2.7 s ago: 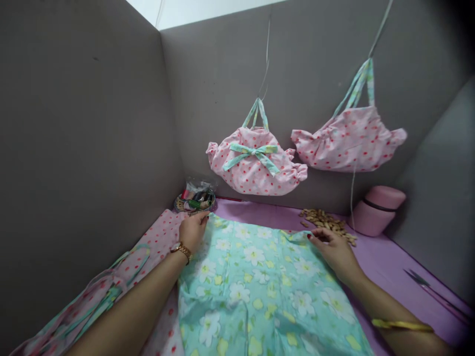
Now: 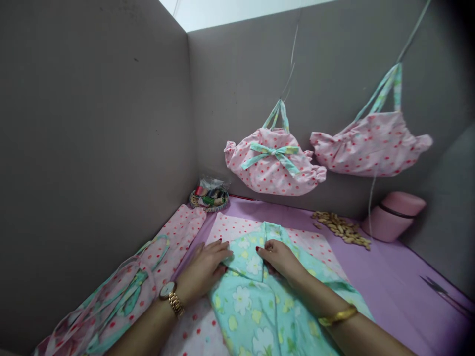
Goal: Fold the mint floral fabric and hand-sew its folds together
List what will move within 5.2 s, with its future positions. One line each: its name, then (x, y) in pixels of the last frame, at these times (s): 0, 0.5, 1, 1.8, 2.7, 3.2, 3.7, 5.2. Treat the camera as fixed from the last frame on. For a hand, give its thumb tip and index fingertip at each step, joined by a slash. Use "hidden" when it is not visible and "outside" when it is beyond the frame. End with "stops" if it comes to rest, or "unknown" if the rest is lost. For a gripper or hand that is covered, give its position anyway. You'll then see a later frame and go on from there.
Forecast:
mint floral fabric: (266, 284) (269, 276) (277, 292) (274, 281) (275, 285) (272, 281) (271, 279) (271, 275)
left hand: (222, 268)/(235, 255) (236, 272)/(239, 253) (262, 266)/(263, 249) (283, 232)/(275, 220) (314, 306)/(307, 308) (288, 275)/(291, 271) (285, 277)/(290, 284) (255, 259)/(265, 253)
right hand: (258, 246)/(262, 253) (252, 242)/(251, 228) (344, 276)/(331, 267) (322, 302)/(306, 281) (376, 352)/(364, 329) (361, 294)/(357, 293) (362, 301)/(352, 291) (265, 241)/(258, 240)

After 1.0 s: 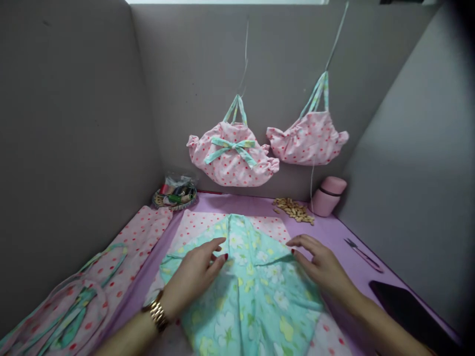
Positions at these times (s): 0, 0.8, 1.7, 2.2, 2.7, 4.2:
mint floral fabric: (239, 277) (239, 267) (238, 271) (236, 267) (236, 266) (236, 262)
left hand: (225, 256)/(227, 240) (248, 221)/(241, 211) (269, 281)/(264, 284) (249, 259)/(253, 255) (247, 261)/(252, 267) (221, 251)/(230, 244)
right hand: (292, 250)/(283, 245) (277, 276)/(265, 261) (312, 305)/(306, 289) (305, 262)/(303, 262) (306, 268)/(299, 261) (232, 232)/(225, 232)

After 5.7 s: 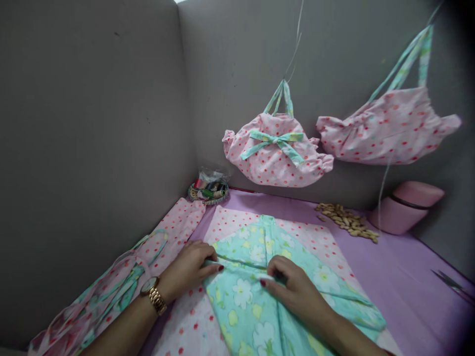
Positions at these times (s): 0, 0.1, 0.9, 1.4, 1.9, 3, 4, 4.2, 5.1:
left hand: (224, 266)/(218, 264) (228, 260)/(227, 256) (260, 273)/(268, 261) (262, 270)/(272, 273) (263, 271)/(271, 275) (222, 269)/(215, 263) (274, 333)/(281, 289) (276, 339)/(285, 294) (287, 275)/(289, 280)
right hand: (267, 274)/(274, 279) (277, 261)/(281, 269) (274, 279)/(264, 262) (283, 262)/(274, 252) (263, 209)/(262, 209) (259, 283)/(263, 281) (288, 290)/(289, 291) (285, 283)/(288, 290) (358, 296)/(348, 289)

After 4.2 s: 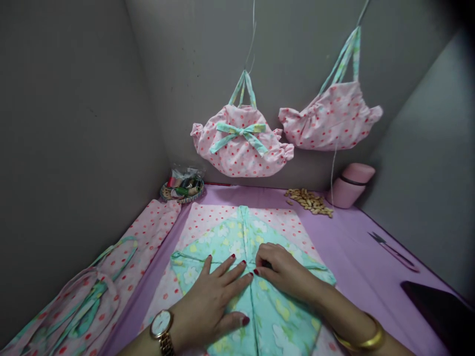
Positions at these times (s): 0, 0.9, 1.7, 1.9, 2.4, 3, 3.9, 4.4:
mint floral fabric: (249, 265) (248, 263) (247, 264) (247, 264) (250, 263) (247, 262) (250, 273) (249, 281)
left hand: (248, 321)/(256, 278) (258, 260)/(261, 264) (247, 208)/(245, 202) (246, 210)/(247, 205) (273, 281)/(269, 272) (263, 267)/(266, 261) outside/(268, 318) outside
right hand: (257, 268)/(259, 273) (316, 266)/(308, 261) (276, 264)/(264, 261) (278, 264)/(264, 262) (327, 282)/(329, 284) (315, 267)/(314, 270) (285, 347)/(268, 292) (254, 333)/(235, 288)

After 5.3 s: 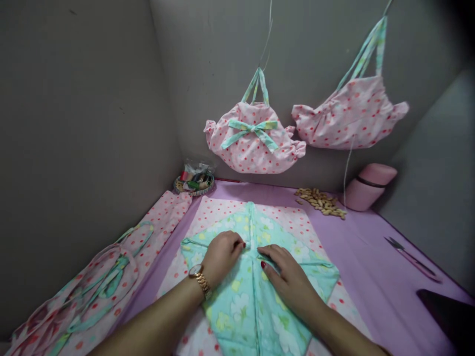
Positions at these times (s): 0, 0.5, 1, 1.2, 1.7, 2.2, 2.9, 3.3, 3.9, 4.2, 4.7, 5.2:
left hand: (246, 245)/(245, 248) (247, 233)/(250, 239) (248, 219)/(253, 210) (248, 201)/(249, 200) (250, 201)/(251, 202) (258, 204)/(256, 199) (269, 287)/(267, 250) (275, 261)/(279, 258) (271, 257)/(271, 262) (273, 263)/(279, 253) (260, 244)/(260, 243) (250, 245)/(250, 245)
right hand: (264, 261)/(256, 251) (270, 251)/(260, 240) (252, 229)/(251, 214) (251, 229)/(250, 214) (246, 236)/(240, 222) (254, 227)/(245, 219) (285, 236)/(280, 219) (325, 249)/(329, 259) (318, 255)/(334, 268) (304, 233)/(299, 236) (254, 222)/(251, 209) (254, 218)/(252, 204)

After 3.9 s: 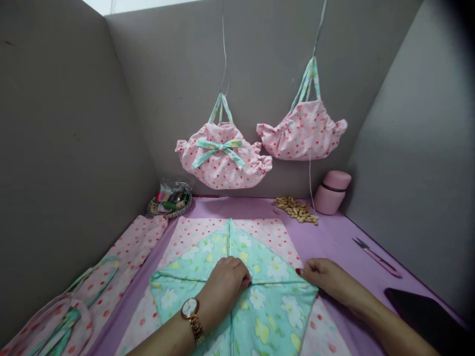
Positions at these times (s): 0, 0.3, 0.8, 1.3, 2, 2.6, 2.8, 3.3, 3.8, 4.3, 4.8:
left hand: (248, 280)/(249, 285) (250, 287)/(256, 273) (236, 267)/(237, 265) (226, 269)/(228, 269) (157, 278)/(168, 269) (156, 274)/(169, 269) (189, 300)/(194, 265) (226, 318)/(231, 274) outside/(275, 343) outside (232, 332)/(231, 283)
right hand: (295, 269)/(311, 281) (277, 248)/(274, 252) (232, 240)/(229, 226) (232, 236)/(230, 221) (209, 268)/(204, 245) (204, 287)/(196, 268) (204, 288)/(196, 266) (248, 270)/(242, 243) (265, 286)/(258, 260) (258, 336)/(244, 296) (245, 337)/(235, 291)

